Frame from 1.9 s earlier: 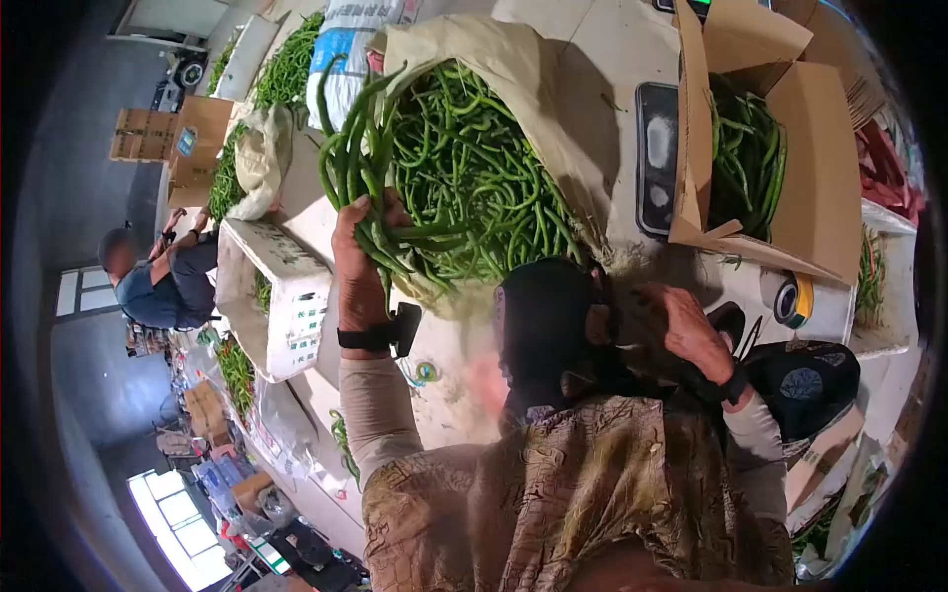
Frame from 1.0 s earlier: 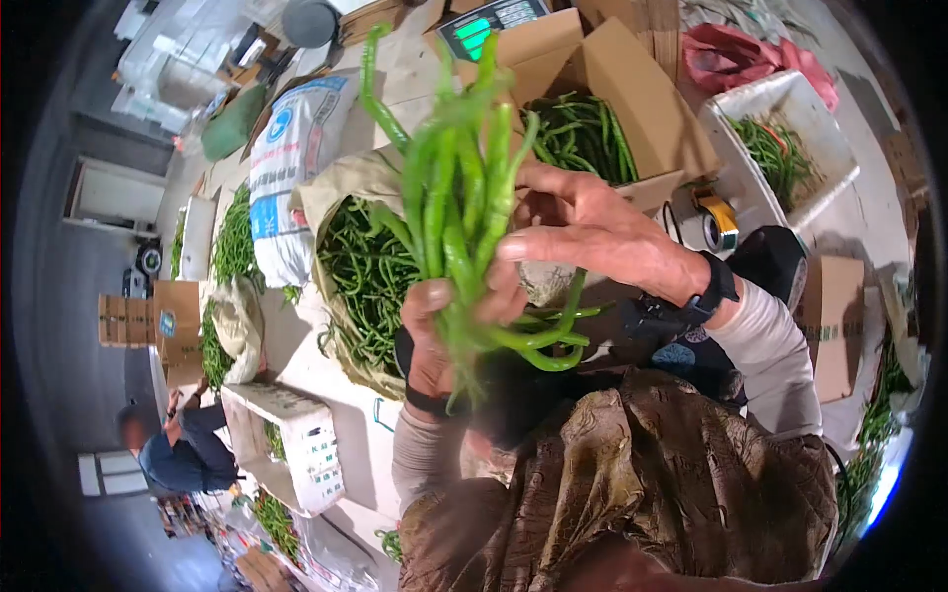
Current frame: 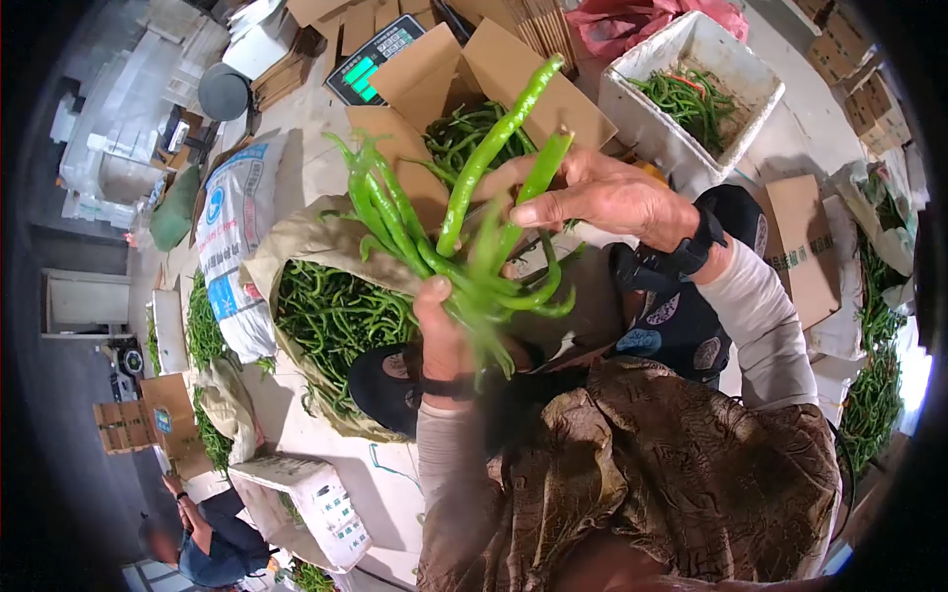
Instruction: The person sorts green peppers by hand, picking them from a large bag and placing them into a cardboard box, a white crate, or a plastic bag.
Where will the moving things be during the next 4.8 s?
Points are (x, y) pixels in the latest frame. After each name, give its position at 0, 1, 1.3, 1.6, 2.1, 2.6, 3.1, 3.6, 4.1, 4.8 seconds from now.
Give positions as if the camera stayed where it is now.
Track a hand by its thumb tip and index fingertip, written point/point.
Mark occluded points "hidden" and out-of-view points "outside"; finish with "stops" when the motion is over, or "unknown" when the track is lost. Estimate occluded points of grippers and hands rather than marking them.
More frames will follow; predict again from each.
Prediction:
bunch of long green peppers: (437, 244) hidden hidden (431, 258) (406, 272) (384, 275) (402, 276) (395, 271) (414, 256) (475, 222)
long bent green pepper: hidden hidden hidden (548, 287) (580, 263) (599, 166) hidden hidden hidden hidden
slender green pepper: hidden hidden hidden (516, 290) (519, 289) (502, 285) (474, 309) (570, 252) (695, 66) hidden

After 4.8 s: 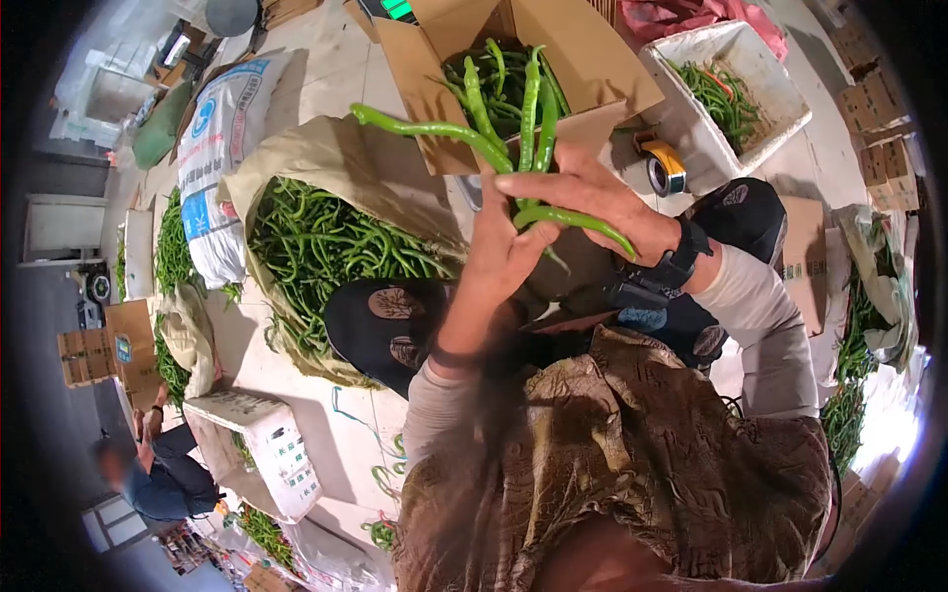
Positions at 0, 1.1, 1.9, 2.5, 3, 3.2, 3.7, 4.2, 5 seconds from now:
bunch of long green peppers: (511, 148) (516, 189) (597, 163) (499, 121) (457, 98) (458, 69) (498, 100) (498, 100) hidden
left hand: (559, 206)/(522, 159) (428, 117)/(441, 117) (561, 70)/(524, 38) (573, 101)/(576, 72) (511, 59)/(513, 39) (488, 26)/(486, 16) (551, 282)/(552, 278) (563, 288)/(565, 282) (512, 53)/(497, 44)
right hand: (531, 176)/(503, 164) (609, 147)/(584, 139) (636, 141)/(612, 121) (696, 124)/(671, 96) (671, 140)/(647, 132) (672, 141)/(651, 132) (693, 139)/(678, 130) (695, 142)/(681, 130) (673, 136)/(658, 127)

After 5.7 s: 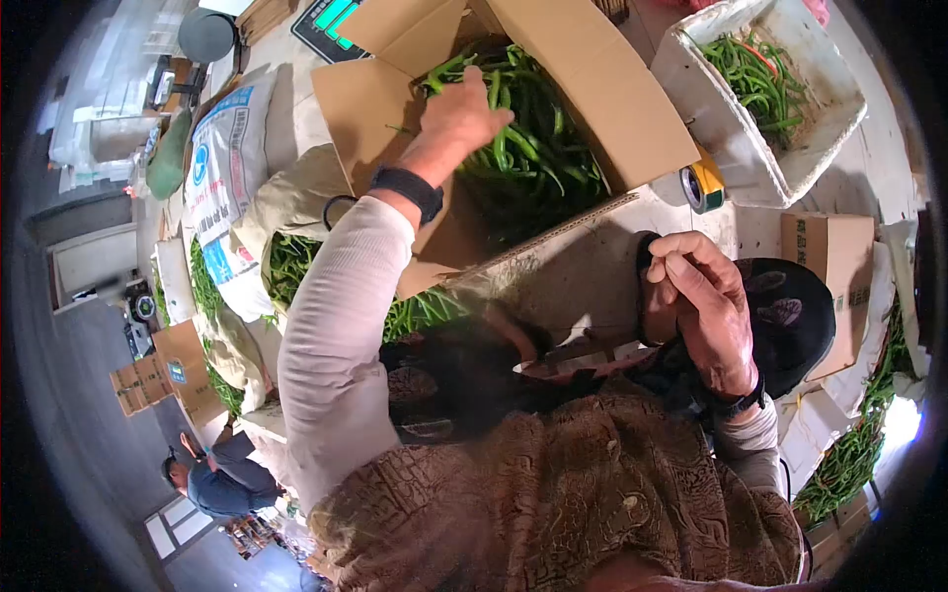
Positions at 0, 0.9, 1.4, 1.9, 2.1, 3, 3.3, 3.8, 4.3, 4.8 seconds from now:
bunch of curly green peppers: hidden hidden hidden hidden (390, 295) (373, 295) (338, 331) (285, 378) (226, 400) (212, 464)
long arched green pepper: hidden hidden hidden hidden hidden hidden hidden hidden (232, 342) (204, 425)
long thin green pepper: hidden hidden hidden hidden hidden hidden hidden hidden (260, 367) (270, 470)
thick straight green pepper: hidden hidden hidden hidden hidden hidden hidden hidden (275, 428) (299, 536)
hook-tipped green pepper: hidden hidden hidden hidden hidden hidden hidden hidden (184, 350) (152, 421)
left hand: (500, 113)/(467, 87) (382, 377)/(382, 373) (369, 342)/(351, 339) (433, 304)/(390, 292) (431, 306)/(389, 292) (407, 328)/(394, 318) (354, 366)/(350, 352) (282, 384)/(288, 377) (213, 420)/(218, 396) (205, 511)/(187, 444)
right hand: (674, 258)/(656, 247) (511, 304)/(505, 304) (512, 307)/(512, 303) (499, 322)/(498, 315) (507, 318)/(507, 314) (501, 321)/(500, 313) (494, 330)/(495, 323) (481, 347)/(481, 336) (473, 346)/(471, 339) (294, 402)/(286, 354)

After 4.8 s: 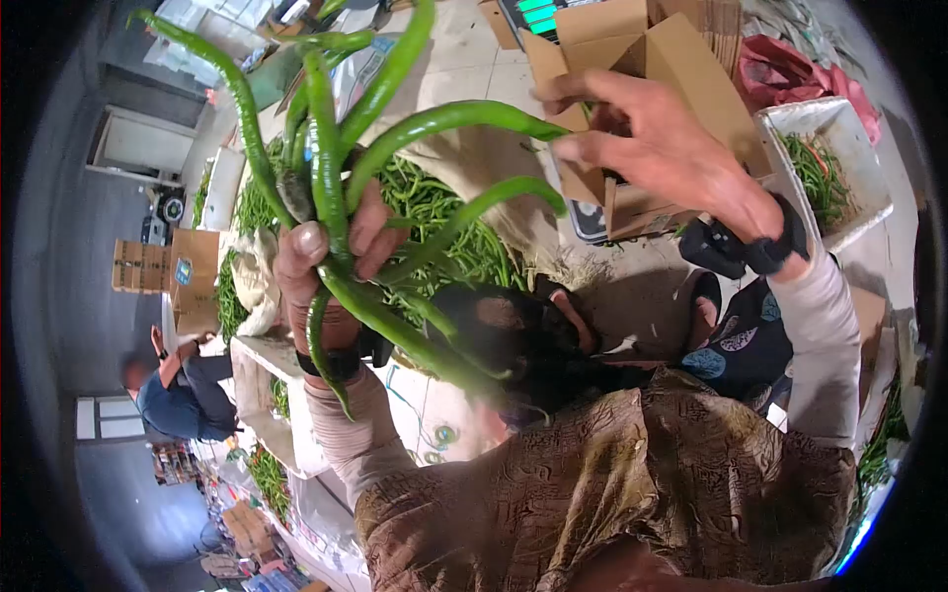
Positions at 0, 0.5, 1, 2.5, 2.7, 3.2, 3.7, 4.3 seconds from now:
bunch of curly green peppers: (333, 215) (504, 166) (525, 162) (585, 173) (596, 169) (599, 154) (735, 158) (794, 158)
long arched green pepper: (452, 115) (705, 63) (737, 64) hidden hidden hidden hidden hidden
long thin green pepper: (481, 203) (633, 196) (632, 191) (780, 246) (778, 215) hidden hidden hidden
thick straight green pepper: (415, 340) (554, 315) (565, 294) (630, 257) (648, 258) (670, 235) (764, 227) (865, 182)
hook-tipped green pepper: (393, 71) (598, 45) (609, 52) (636, 89) (649, 96) (631, 86) (774, 112) (825, 145)
left hand: (301, 236)/(355, 152) (496, 161)/(551, 103) (519, 148)/(570, 107) (595, 148)/(601, 128) (611, 161)/(615, 126) (633, 161)/(622, 131) (766, 190)/(750, 157) (815, 202)/(805, 165)
right hand: (571, 142)/(563, 121) (721, 121)/(721, 120) (727, 31)/(724, 47) (772, 215)/(751, 213) (780, 156)/(756, 152) (686, 206)/(684, 181) (771, 247)/(764, 220) (872, 199)/(859, 193)

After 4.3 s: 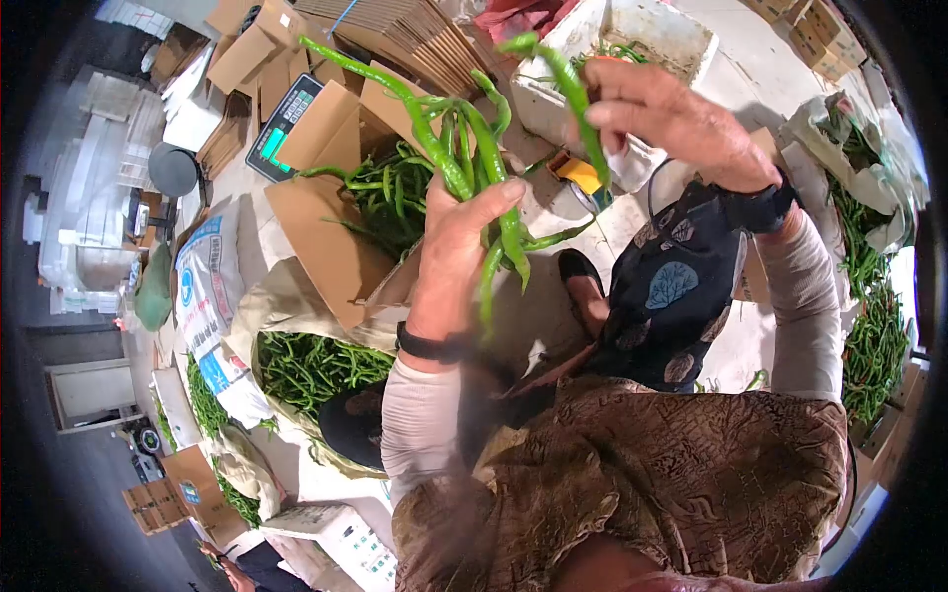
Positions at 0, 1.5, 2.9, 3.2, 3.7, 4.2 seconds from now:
bunch of curly green peppers: (467, 163) (423, 219) (326, 301) (317, 303) (322, 305) (337, 315)
curled green pepper: hidden (460, 184) (473, 182) (462, 210) (467, 215) hidden
hook-tipped green pepper: (499, 107) (463, 138) (365, 215) (357, 217) (357, 225) (338, 244)
left hand: (518, 188)/(497, 148) (469, 249)/(438, 191) (341, 321)/(327, 264) (341, 324)/(326, 248) (354, 317)/(331, 249) (319, 302)/(322, 258)
right hand: (593, 110)/(582, 113) (472, 229)/(478, 232) (495, 213)/(489, 191) (492, 233)/(482, 204) (497, 227)/(489, 207) (494, 169)/(491, 154)

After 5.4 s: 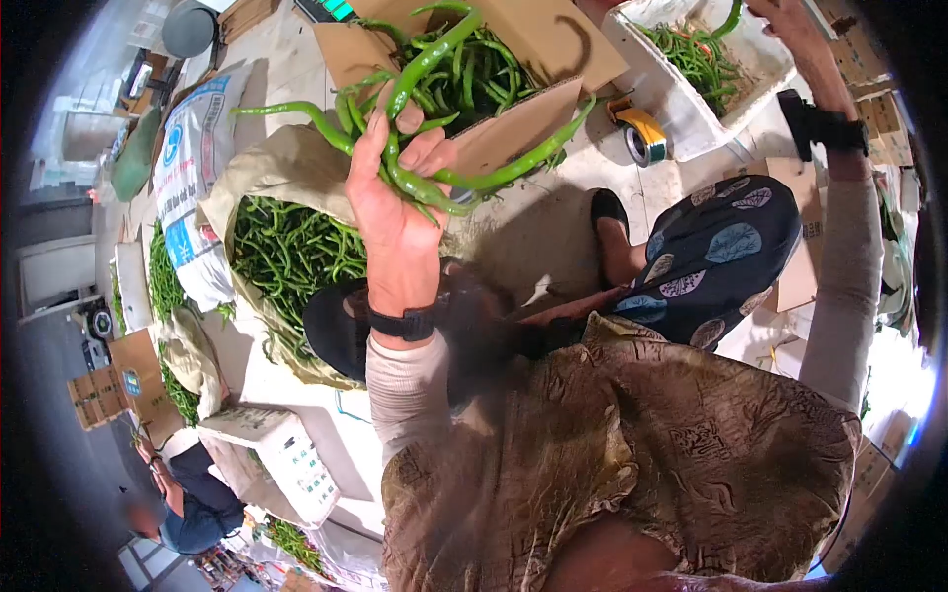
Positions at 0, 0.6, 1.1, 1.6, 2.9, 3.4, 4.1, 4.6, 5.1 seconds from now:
bunch of curly green peppers: (393, 141) (430, 130) (380, 155) (407, 163) (452, 153) outside (727, 34) (664, 65) (408, 40)
hook-tipped green pepper: (422, 62) (556, 68) (625, 40) hidden hidden hidden hidden hidden hidden
left hand: (377, 120)/(391, 96) (487, 143)/(486, 100) (375, 137)/(416, 108) (436, 192)/(492, 165) (452, 123)/(492, 95) outside (720, 45)/(709, 53) (663, 130)/(641, 78) outside/(403, 13)
right hand: outside (546, 82)/(534, 110) outside (484, 105)/(471, 114) (550, 196)/(528, 157) (669, 151)/(636, 147) (748, 101)/(730, 75) (671, 116)/(662, 94) (583, 144)/(568, 114)

